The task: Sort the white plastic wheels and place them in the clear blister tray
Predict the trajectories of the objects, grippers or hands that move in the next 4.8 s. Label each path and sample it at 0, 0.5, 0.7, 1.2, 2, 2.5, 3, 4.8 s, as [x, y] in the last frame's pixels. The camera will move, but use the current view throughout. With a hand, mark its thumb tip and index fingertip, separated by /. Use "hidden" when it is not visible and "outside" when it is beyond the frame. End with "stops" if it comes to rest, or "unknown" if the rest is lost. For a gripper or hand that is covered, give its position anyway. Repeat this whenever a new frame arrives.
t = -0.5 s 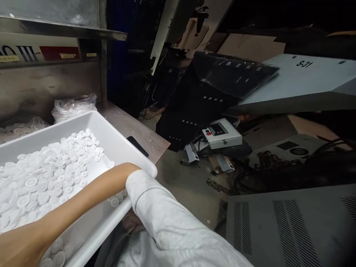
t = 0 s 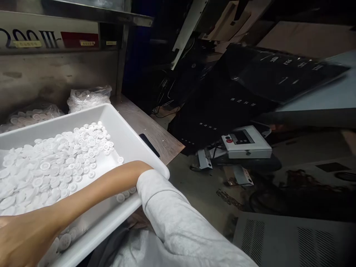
handful of white plastic wheels: hidden [7, 247] [8, 247] outside [2, 246] [2, 245] [9, 244] [26, 231]

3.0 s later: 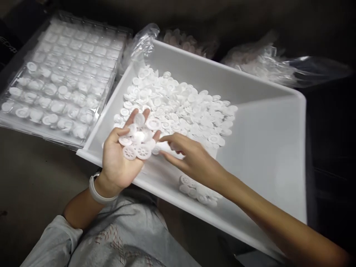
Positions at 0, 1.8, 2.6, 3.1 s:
handful of white plastic wheels: [138, 139] [151, 142] [153, 145] [154, 144]
left hand: [133, 125]/[137, 110] [145, 131]/[154, 114] [150, 132]/[156, 114] [150, 134]/[156, 114]

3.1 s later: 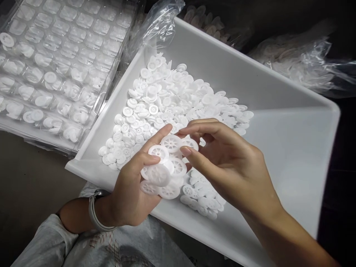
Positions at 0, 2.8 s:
left hand: [162, 153]/[170, 123] [157, 144]/[178, 129]
right hand: [179, 146]/[179, 137] [176, 163]/[174, 156]

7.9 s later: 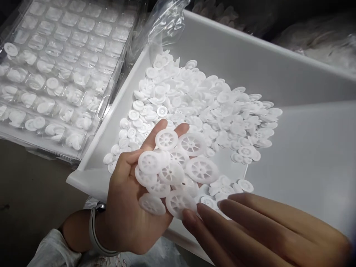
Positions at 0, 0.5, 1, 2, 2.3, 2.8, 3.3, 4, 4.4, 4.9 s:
handful of white plastic wheels: [171, 165] [170, 165] [166, 166] [160, 167] [162, 172] [163, 176] [168, 179] [169, 178] [165, 174] [165, 170]
left hand: [144, 145]/[164, 119] [146, 145]/[164, 126] [147, 145]/[161, 121] [138, 146]/[158, 118] [138, 146]/[163, 118] [140, 148]/[164, 118] [144, 150]/[170, 119] [143, 148]/[171, 116] [145, 149]/[172, 116] [142, 148]/[169, 122]
right hand: [199, 217]/[178, 213] [196, 208]/[189, 223] unknown

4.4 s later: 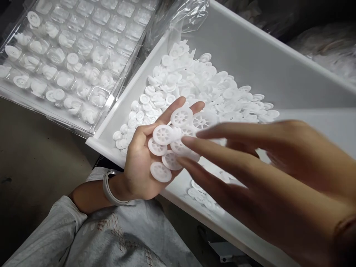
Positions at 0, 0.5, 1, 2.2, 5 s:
handful of white plastic wheels: [176, 141] [178, 134] [179, 138] [184, 144] [180, 143]
left hand: [162, 119]/[190, 93] [159, 119]/[189, 95] [158, 119]/[186, 95] [161, 122]/[193, 93] [167, 131]/[194, 98]
right hand: [193, 156]/[188, 147] [181, 178]/[165, 173] unknown

